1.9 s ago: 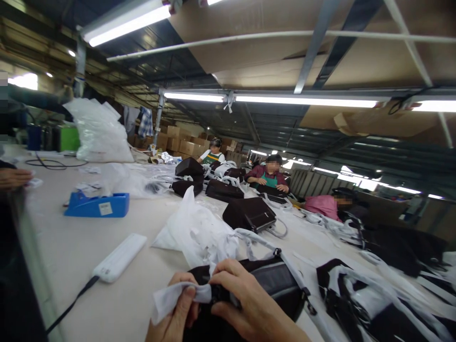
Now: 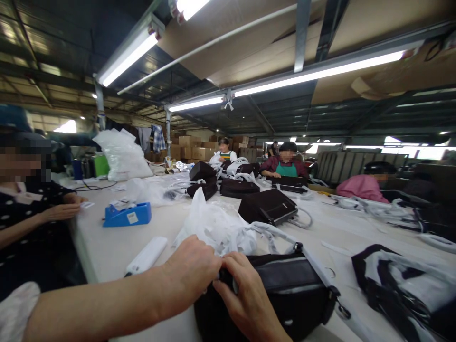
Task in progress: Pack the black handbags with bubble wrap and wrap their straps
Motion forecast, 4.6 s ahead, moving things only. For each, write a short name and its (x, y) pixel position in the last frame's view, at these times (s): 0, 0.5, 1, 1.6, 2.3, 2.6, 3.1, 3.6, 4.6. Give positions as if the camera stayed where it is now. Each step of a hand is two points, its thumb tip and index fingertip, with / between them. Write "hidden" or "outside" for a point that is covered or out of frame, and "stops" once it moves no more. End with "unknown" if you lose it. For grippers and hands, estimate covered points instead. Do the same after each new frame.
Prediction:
small white wrapping sheet: (218, 262) (218, 269) (217, 265) (209, 270) (218, 268) (220, 268) (215, 279) stops
right hand: (222, 284)/(216, 280) (223, 283)/(221, 274) (219, 279)/(216, 270) (222, 285)/(209, 285) (228, 270)/(222, 279) (228, 269)/(225, 279) (222, 288)/(216, 275) (235, 290)/(226, 273) (225, 280)/(223, 292)

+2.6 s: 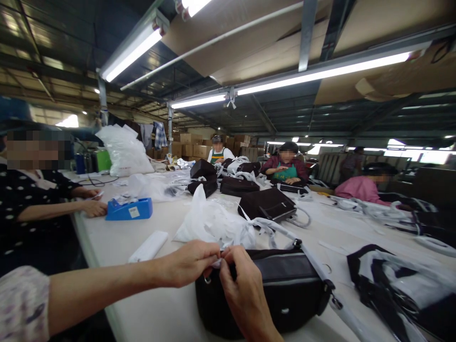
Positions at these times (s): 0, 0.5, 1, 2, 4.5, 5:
small white wrapping sheet: (219, 259) (214, 269) (213, 269) (214, 269) hidden hidden
left hand: (219, 261)/(211, 272) (217, 266)/(211, 273) (209, 273)/(212, 276) (225, 272)/(216, 274) unknown
right hand: (226, 260)/(224, 270) (221, 278)/(215, 265) (232, 281)/(225, 264) (224, 270)/(222, 281) outside unknown

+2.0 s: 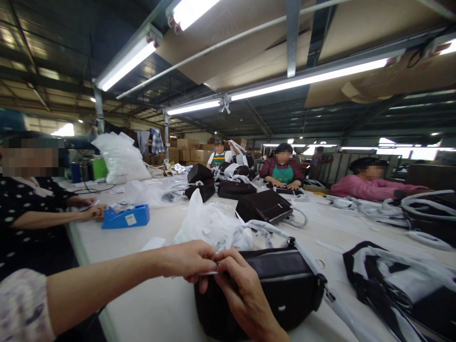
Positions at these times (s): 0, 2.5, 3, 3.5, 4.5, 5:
black handbag with white-wrapped handles: (259, 292) hidden hidden (271, 265) (251, 261) (251, 257)
small white wrapping sheet: (209, 272) hidden hidden (264, 262) (257, 263) (259, 265)
right hand: (219, 273)/(217, 283) outside unknown

